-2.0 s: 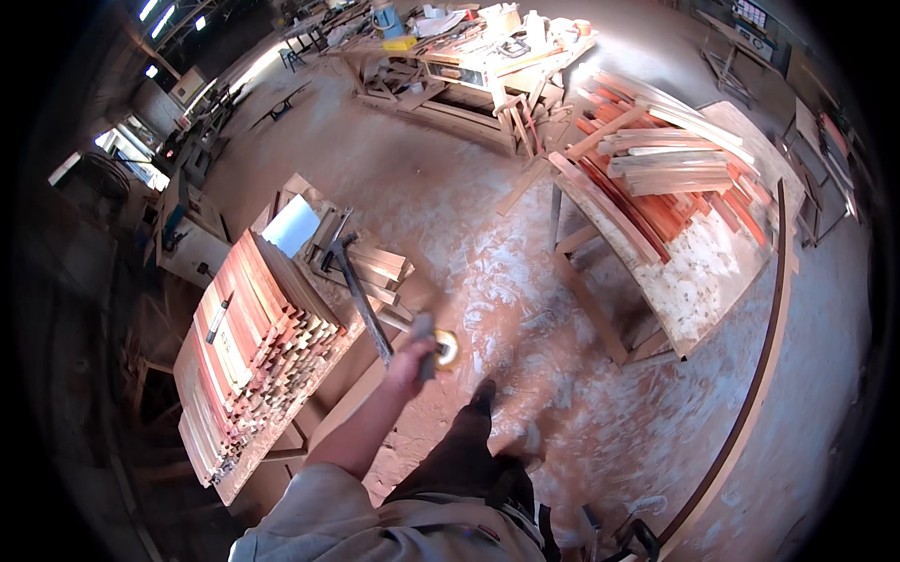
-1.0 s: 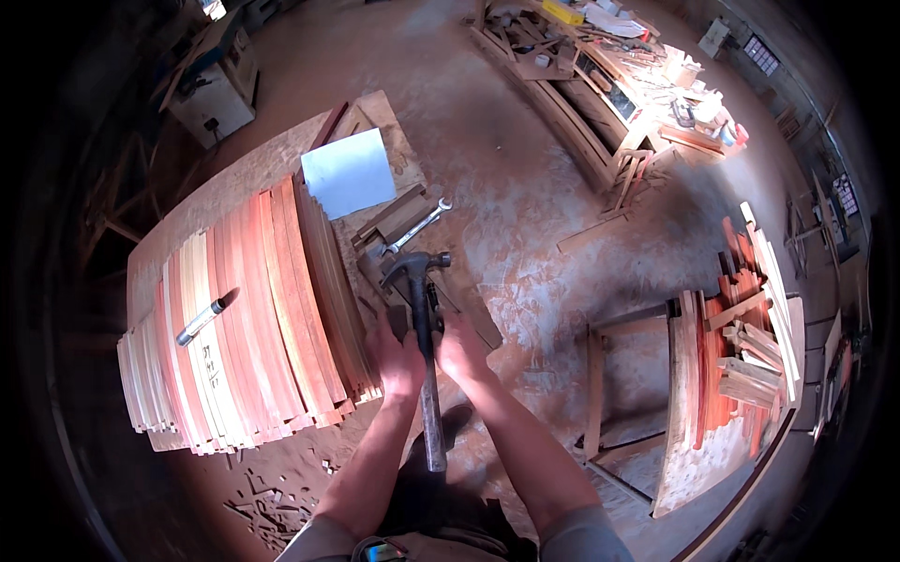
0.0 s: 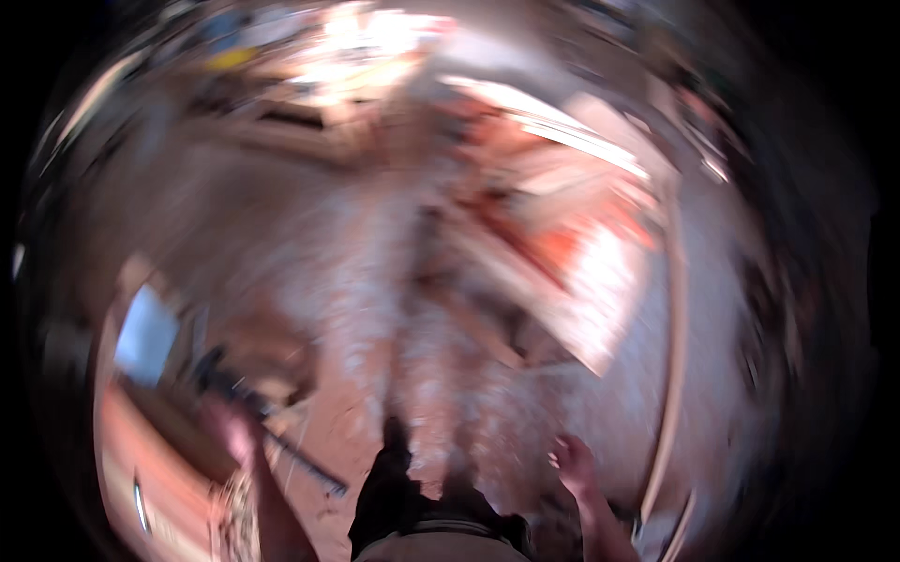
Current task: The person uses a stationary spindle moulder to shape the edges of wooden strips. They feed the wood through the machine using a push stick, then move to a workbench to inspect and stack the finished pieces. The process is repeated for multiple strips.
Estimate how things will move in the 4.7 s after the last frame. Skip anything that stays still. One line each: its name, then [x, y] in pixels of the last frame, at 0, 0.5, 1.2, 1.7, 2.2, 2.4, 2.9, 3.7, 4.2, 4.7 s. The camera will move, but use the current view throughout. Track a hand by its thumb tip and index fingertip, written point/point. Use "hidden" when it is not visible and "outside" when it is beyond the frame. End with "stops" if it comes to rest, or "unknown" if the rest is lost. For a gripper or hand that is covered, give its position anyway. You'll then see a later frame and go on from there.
straight reddish wooden strip: hidden [691, 537] [675, 523] [709, 510] [655, 444] [594, 427] [402, 431] [253, 373] [251, 386] [251, 386]
short pale wood piece with tenon: hidden [693, 552] [673, 541] [685, 528] [647, 466] [613, 463] [554, 448] [430, 396] [430, 379] [385, 391]
left hand: [231, 401]/[210, 390] [320, 333]/[301, 313] [446, 370]/[446, 338] [568, 458]/[583, 433] [612, 466]/[611, 453] [549, 449]/[548, 438] [413, 441]/[408, 433] [280, 391]/[247, 376] [354, 402]/[333, 387] [405, 399]/[402, 387]
right hand: [556, 446]/[552, 439] [672, 501]/[683, 499] [647, 550]/[661, 551] [687, 528]/[665, 518] [601, 473]/[608, 454] [588, 462]/[578, 449] [551, 447]/[536, 451] [438, 426]/[440, 399] [440, 412]/[439, 381] [496, 403]/[489, 382]

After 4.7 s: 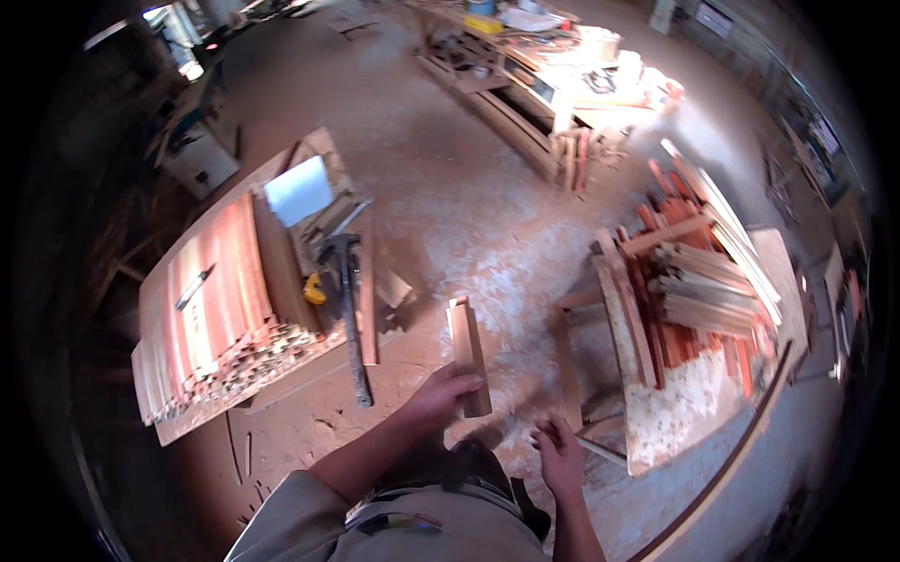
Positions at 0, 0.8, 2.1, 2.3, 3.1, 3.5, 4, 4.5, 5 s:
short pale wood piece with tenon: [468, 355] [355, 292] hidden hidden hidden hidden hidden hidden hidden
tan wooden strip: [665, 233] [665, 233] [665, 233] [665, 233] [665, 233] [676, 255] [711, 284] [711, 295] [709, 301]
large bundle of pale wooden strips: [703, 292] [703, 292] [703, 292] [703, 292] [703, 292] [703, 292] [703, 292] [715, 326] [708, 331]
left hand: [476, 378]/[480, 369] [331, 292]/[363, 296] [273, 520]/[266, 525] [237, 480]/[227, 478] [622, 282]/[620, 258] [621, 266]/[611, 276] [653, 267]/[649, 258] [691, 295]/[684, 286] [673, 300]/[668, 289]
right hand: [540, 436]/[548, 417] [545, 461]/[548, 454] [557, 437]/[560, 427] [542, 459]/[546, 447] [602, 473]/[606, 468] [598, 476]/[597, 474] [639, 423]/[641, 419] [678, 353]/[663, 338] [664, 351]/[651, 354]

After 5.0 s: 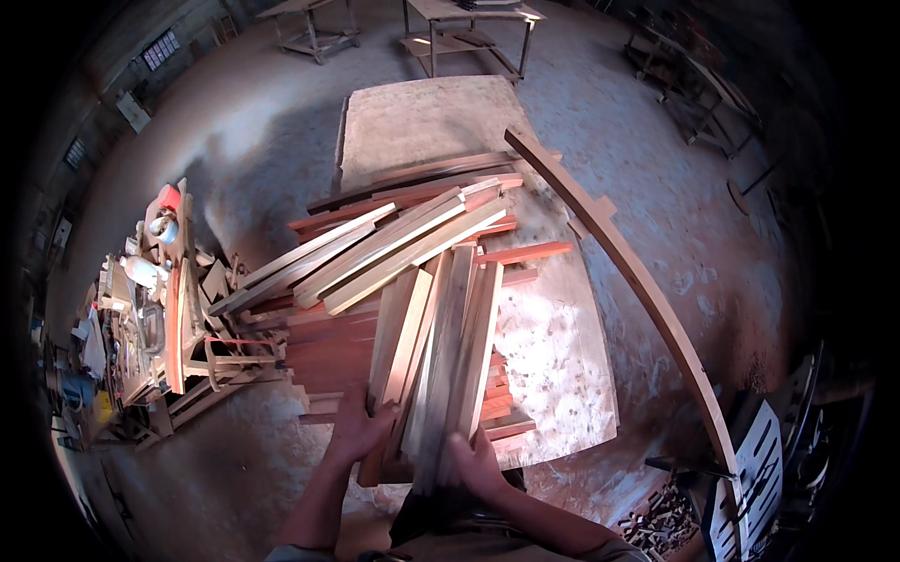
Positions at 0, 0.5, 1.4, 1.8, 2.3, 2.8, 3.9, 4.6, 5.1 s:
tan wooden strip: [398, 368] [402, 373] [420, 383] [510, 388] [720, 403] [776, 435] hidden hidden hidden
large bundle of pale wooden strips: [440, 362] [448, 366] [472, 372] [555, 389] [733, 426] [773, 456] [766, 437] stops
curved yellowish wooden strips: [415, 256] [415, 256] [415, 256] [415, 256] [415, 256] [415, 256] [415, 256] [415, 256] [459, 264]
left hand: [392, 407]/[377, 396] [391, 401]/[385, 391] [405, 433]/[419, 401] [469, 428]/[483, 403] [683, 449]/[661, 441] [771, 433]/[751, 433] [748, 420]/[751, 401] [598, 403]/[584, 374] [410, 310]/[373, 265]
right hand: [456, 432]/[455, 425] [464, 419]/[456, 409] [451, 448]/[485, 412] [508, 470]/[537, 426] [690, 491]/[698, 455] [762, 469]/[756, 461] [748, 467]/[747, 473] [716, 487]/[711, 480] [629, 472]/[622, 466]

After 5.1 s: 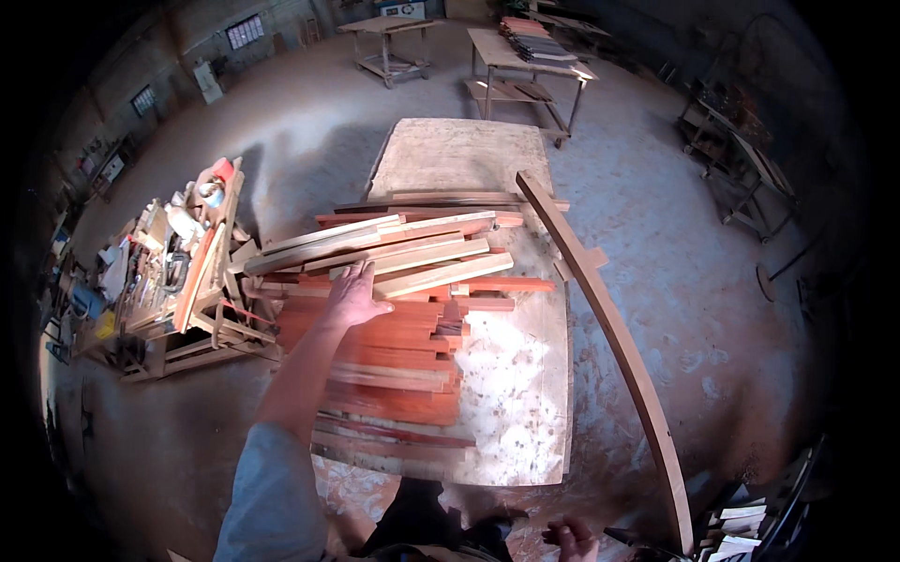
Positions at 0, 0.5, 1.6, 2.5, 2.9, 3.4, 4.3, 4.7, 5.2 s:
curved yellowish wooden strips: [439, 274] [434, 273] [537, 430] [611, 480] [653, 527] outside outside stops
bundle of long pale and pink wooden strips: [359, 239] [359, 239] [364, 242] [389, 230] [494, 334] [733, 488] [730, 529] stops
left hand: [389, 306]/[368, 259] [389, 305]/[375, 290] [347, 268]/[346, 228] [317, 274]/[322, 235] [416, 388]/[429, 375] [708, 500]/[713, 479] [739, 524]/[734, 519] [736, 525]/[738, 505] [729, 517]/[737, 502]
right hand: [560, 528]/[555, 520] [501, 445]/[508, 436] [519, 437]/[517, 436] [585, 484]/[575, 481] [636, 529]/[621, 522] outside [714, 559]/[703, 561] [702, 561]/outside outside

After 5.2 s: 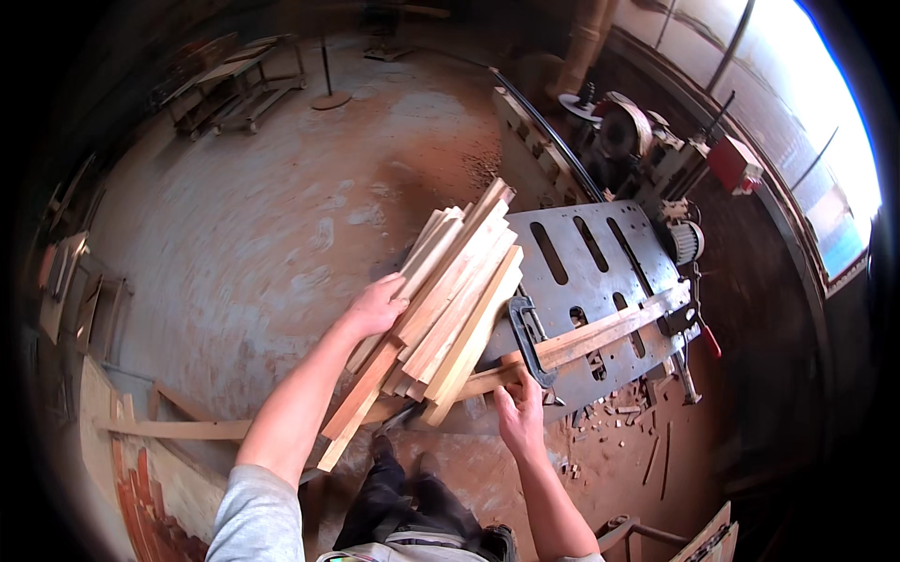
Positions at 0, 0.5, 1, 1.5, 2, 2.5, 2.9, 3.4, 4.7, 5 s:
bundle of long pale and pink wooden strips: [419, 302] [399, 324] [356, 389] stops
left hand: [407, 302]/[401, 277] [396, 313]/[379, 285] [216, 447]/[202, 425] [152, 553]/[147, 550] [130, 521]/[125, 517] [134, 498]/[134, 493] [132, 496]/[123, 489] [128, 500]/[124, 497] [127, 506]/[120, 493] [127, 504]/[120, 491]
right hand: [495, 390]/[519, 370] [513, 392]/[521, 370] [433, 451]/[421, 427] [254, 530]/[257, 517] [262, 527]/[247, 497] [259, 533]/[246, 502] [265, 535]/[249, 503] [263, 536]/[246, 505] [256, 533]/[240, 505] [250, 538]/[238, 508]

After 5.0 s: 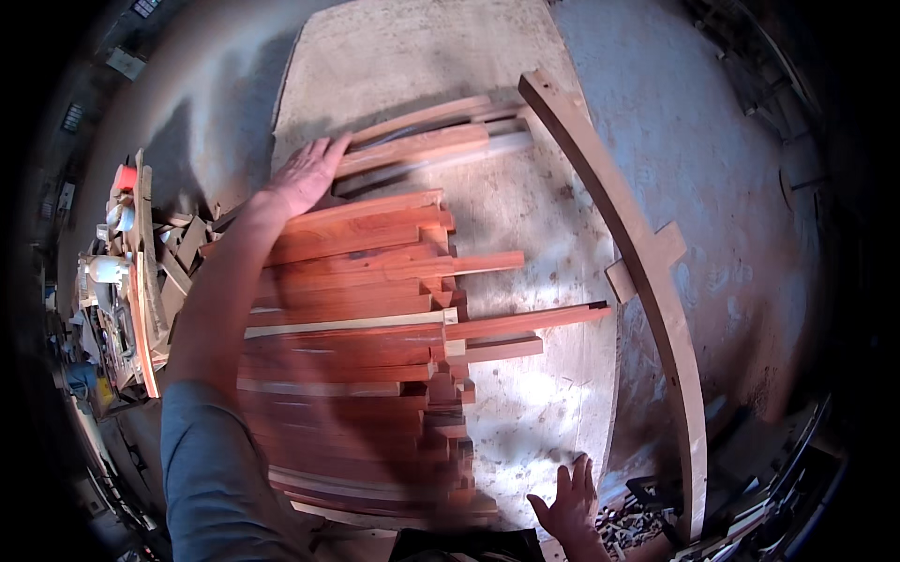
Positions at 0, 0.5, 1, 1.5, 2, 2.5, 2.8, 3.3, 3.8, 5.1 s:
bundle of brown and dark wooden strips: [401, 152] [393, 141] [209, 151] outside [708, 561] [715, 551] [733, 520] [739, 506] stops
orange-brown wooden strip: hidden hidden hidden hidden hidden hidden hidden [730, 540] outside outside
left hand: [328, 164]/[343, 134] [321, 175]/[338, 122] [189, 229]/[164, 162] outside/[353, 544] outside outside [706, 557]/[735, 532] [716, 549]/[732, 538] outside outside
right hand: [530, 501]/[564, 470] [529, 499]/[564, 468] [532, 492]/[564, 461] [568, 525]/[595, 486] outside outside outside outside outside outside

